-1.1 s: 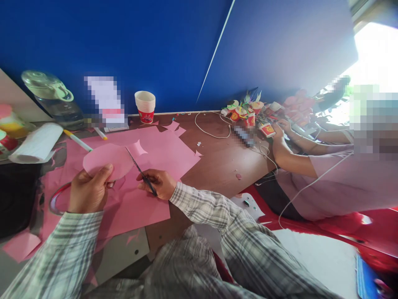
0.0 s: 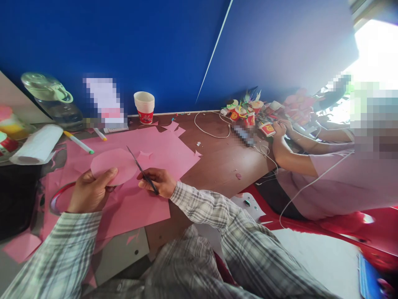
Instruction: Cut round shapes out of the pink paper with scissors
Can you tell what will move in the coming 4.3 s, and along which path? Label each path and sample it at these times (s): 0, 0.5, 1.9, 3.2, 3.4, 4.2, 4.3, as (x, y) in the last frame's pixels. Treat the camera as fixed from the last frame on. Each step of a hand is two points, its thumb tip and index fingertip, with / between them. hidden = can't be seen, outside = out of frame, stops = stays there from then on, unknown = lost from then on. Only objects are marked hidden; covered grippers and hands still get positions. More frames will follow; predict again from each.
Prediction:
black-handled scissors: (144, 174) (143, 175) (146, 173) (141, 179) (140, 179) (153, 166) (153, 165)
pink paper circle: (114, 166) (113, 168) (111, 170) (110, 175) (109, 175) (105, 159) (103, 158)
left hand: (120, 169)/(118, 167) (84, 164)/(106, 174) (108, 171)/(104, 169) (97, 172)/(98, 167) (97, 173)/(96, 169) (101, 166)/(100, 157) (102, 167)/(101, 157)
right hand: (138, 184)/(139, 180) (136, 186)/(138, 181) (139, 181)/(140, 178) (135, 190)/(137, 185) (134, 191)/(136, 186) (145, 175)/(151, 158) (146, 175)/(153, 155)

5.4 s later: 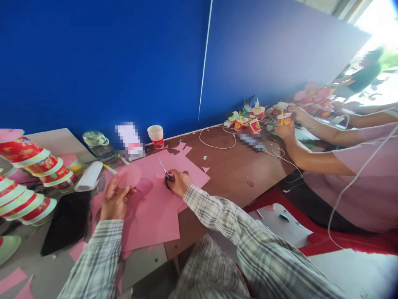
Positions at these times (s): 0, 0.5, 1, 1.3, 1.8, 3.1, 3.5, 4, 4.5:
black-handled scissors: (166, 174) (170, 170) (171, 169) (170, 174) (169, 169) (152, 198) (154, 190) stops
pink paper circle: (129, 176) (93, 175) (112, 176) (116, 179) (125, 177) hidden hidden hidden hidden
large pink paper sheet: (144, 204) (144, 204) (144, 204) (144, 204) (142, 208) (141, 196) (147, 190) (149, 186) hidden
left hand: (130, 186)/(122, 175) (111, 186)/(98, 178) (125, 188)/(117, 175) (126, 190)/(120, 178) (132, 192)/(127, 178) (125, 183)/(120, 178) (130, 184)/(127, 177) (136, 186)/(135, 185) unknown
right hand: (164, 181)/(168, 173) (167, 176)/(170, 168) (172, 176)/(172, 165) (171, 180)/(171, 170) (167, 177)/(172, 165) (155, 193)/(146, 207) (155, 191)/(146, 196) (156, 193)/(149, 190) (155, 198)/(149, 192)

